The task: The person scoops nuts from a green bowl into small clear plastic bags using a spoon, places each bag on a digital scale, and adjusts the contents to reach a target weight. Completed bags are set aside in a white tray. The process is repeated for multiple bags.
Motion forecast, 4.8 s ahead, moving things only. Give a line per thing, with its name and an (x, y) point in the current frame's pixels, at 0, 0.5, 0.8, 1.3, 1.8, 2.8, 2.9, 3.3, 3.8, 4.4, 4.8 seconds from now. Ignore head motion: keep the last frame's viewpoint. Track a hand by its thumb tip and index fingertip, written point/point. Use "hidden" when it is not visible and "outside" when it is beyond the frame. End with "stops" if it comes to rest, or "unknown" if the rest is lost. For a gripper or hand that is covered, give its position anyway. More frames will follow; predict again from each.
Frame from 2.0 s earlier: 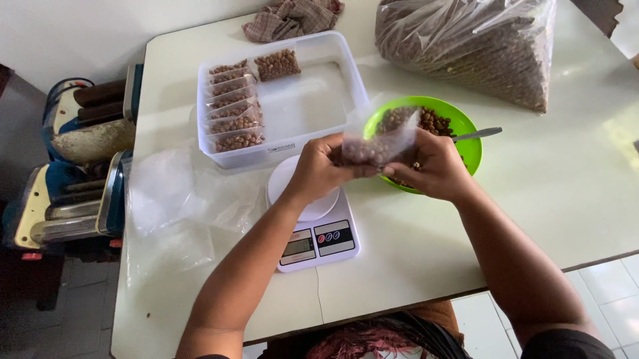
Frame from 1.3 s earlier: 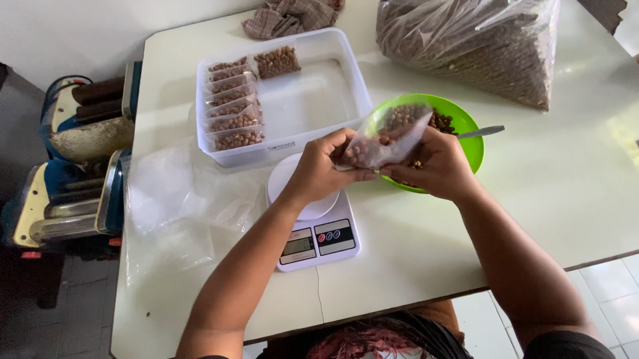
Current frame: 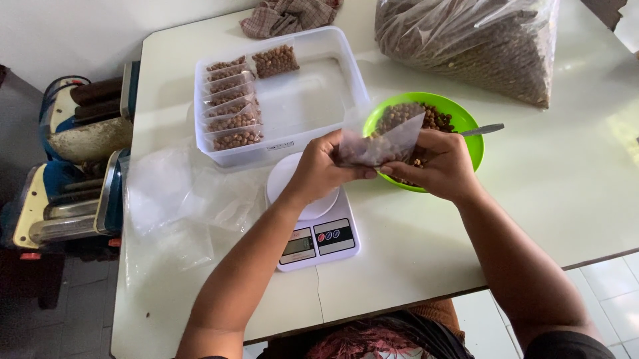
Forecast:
small clear plastic bag of nuts: (380, 140) (377, 144) (379, 139) (381, 137) (368, 150) (370, 148) (369, 148) (369, 152) stops
metal spoon: (463, 134) (463, 134) (463, 134) (463, 134) (463, 134) (453, 136) (451, 136) (483, 118) (476, 126) (459, 129) (466, 122)
left hand: (378, 180)/(368, 152) (379, 180)/(375, 133) (375, 177)/(368, 135) (397, 181)/(349, 111) (386, 180)/(348, 118) (378, 186)/(359, 132) (375, 185)/(358, 130) (364, 188)/(359, 137) (365, 190)/(358, 141) stops
right hand: (381, 171)/(392, 150) (382, 166)/(389, 138) (381, 168)/(394, 145) (378, 163)/(390, 143) (376, 178)/(394, 152) (485, 109)/(491, 118) (475, 122)/(480, 120) (526, 80)/(513, 90) (509, 87)/(498, 97) (478, 101)/(473, 109) (497, 92)/(487, 101)

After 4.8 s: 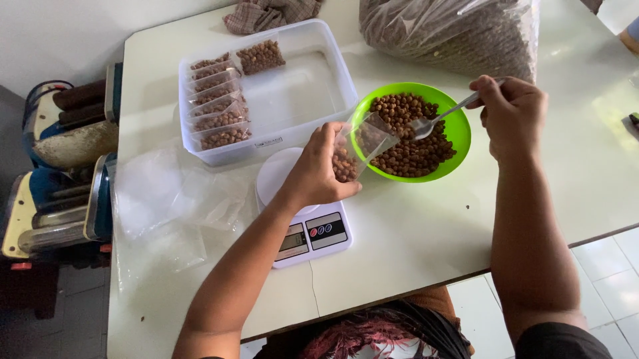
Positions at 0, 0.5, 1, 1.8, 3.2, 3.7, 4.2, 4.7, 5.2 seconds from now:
small clear plastic bag of nuts: (358, 147) (361, 154) (361, 155) (319, 134) (356, 150) stops
metal spoon: (452, 110) (461, 107) (429, 112) (469, 92) (469, 97) (443, 110) (433, 114) (449, 107) (437, 115)
left hand: (356, 186)/(348, 133) (353, 192)/(347, 134) (357, 192)/(348, 135) (330, 168)/(339, 105) (357, 185)/(343, 135) (359, 185)/(344, 137) stops
right hand: (482, 78)/(472, 88) (506, 72)/(493, 73) (473, 90)/(465, 83) (523, 73)/(507, 77) (506, 74)/(498, 76) (472, 82)/(470, 100) (452, 90)/(449, 103) (476, 79)/(467, 93) (470, 87)/(463, 87)

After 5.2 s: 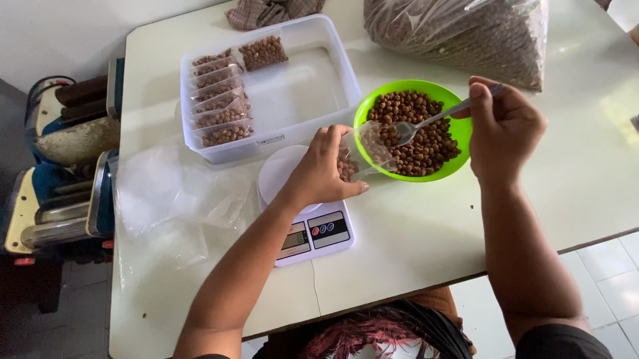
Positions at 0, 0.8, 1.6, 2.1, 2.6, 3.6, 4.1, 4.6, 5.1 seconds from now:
small clear plastic bag of nuts: (361, 154) (357, 145) (335, 135) (354, 142) (359, 149) (361, 152) (360, 152) (358, 150) (306, 131)
metal spoon: (443, 114) (475, 96) (469, 96) (487, 98) (449, 109) (454, 106) (440, 108) (432, 108) (481, 89)
left hand: (365, 188)/(350, 137) (360, 182)/(356, 134) (352, 167)/(345, 120) (354, 174)/(345, 130) (359, 182)/(347, 135) (362, 187)/(350, 138) (361, 186)/(349, 136) (360, 184)/(348, 135) (315, 155)/(325, 103)
right hand: (478, 85)/(471, 86) (540, 86)/(526, 82) (523, 72)/(513, 72) (533, 70)/(521, 79) (475, 80)/(470, 93) (490, 77)/(482, 95) (473, 76)/(468, 79) (481, 88)/(478, 85) (540, 74)/(534, 78)

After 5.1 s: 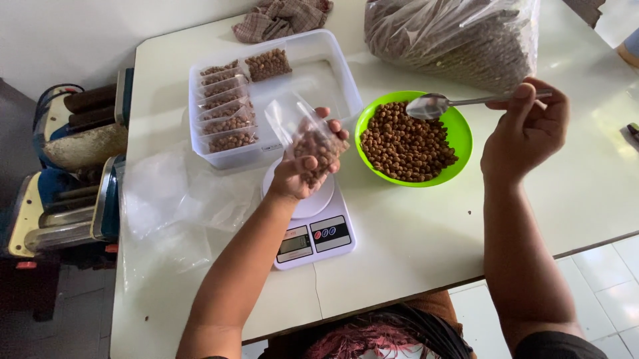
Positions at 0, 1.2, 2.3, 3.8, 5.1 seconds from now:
small clear plastic bag of nuts: (309, 139) (349, 150) (353, 154) (322, 136) (301, 171)
metal spoon: (475, 101) (456, 112) (448, 115) (436, 132) (409, 116)
left hand: (317, 161)/(326, 113) (360, 182)/(345, 142) (365, 185)/(346, 144) (322, 169)/(323, 102) (312, 207)/(291, 163)
right hand: (530, 87)/(525, 90) (491, 89)/(490, 91) (485, 89)/(484, 89) (465, 109)/(484, 135) (306, 199)/(300, 165)

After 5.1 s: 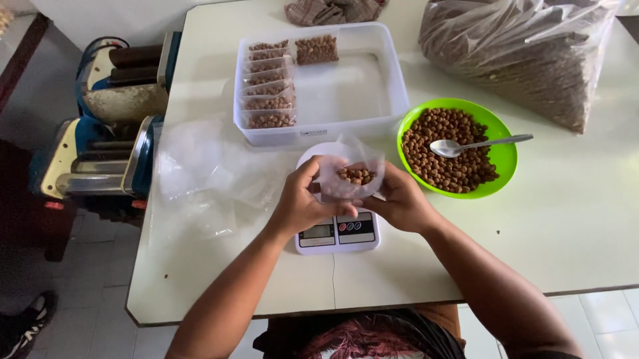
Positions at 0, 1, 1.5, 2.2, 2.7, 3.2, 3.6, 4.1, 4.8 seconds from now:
small clear plastic bag of nuts: (351, 174) (357, 177) (356, 167) (353, 137) (349, 147) (347, 139) (352, 142) (355, 137) (352, 144)
left hand: (358, 213)/(343, 163) (354, 209)/(345, 181) (349, 202)/(334, 190) (345, 172)/(333, 149) (358, 176)/(346, 131) (362, 177)/(349, 130) (358, 177)/(349, 140) (353, 163)/(345, 145) (356, 171)/(346, 150)
right hand: (350, 202)/(351, 167) (359, 203)/(368, 178) (362, 196)/(372, 172) (355, 169)/(357, 137) (351, 166)/(360, 154) (357, 167)/(365, 146) (363, 163)/(369, 149) (356, 164)/(364, 148) (353, 172)/(357, 148)

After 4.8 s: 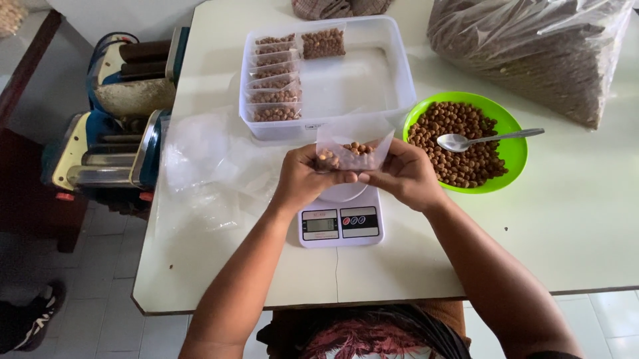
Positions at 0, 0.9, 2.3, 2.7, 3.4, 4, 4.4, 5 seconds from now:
left hand: (356, 179)/(346, 157) (354, 172)/(344, 137) (358, 183)/(346, 146) (351, 176)/(342, 151) (357, 181)/(347, 151) (353, 171)/(345, 151) (343, 156)/(343, 144) (330, 140)/(347, 141)
right hand: (353, 180)/(357, 154) (354, 180)/(361, 160) (356, 179)/(365, 148) (355, 181)/(363, 149) (356, 180)/(361, 148) (360, 169)/(367, 155) (368, 157)/(371, 151) (387, 145)/(387, 149)

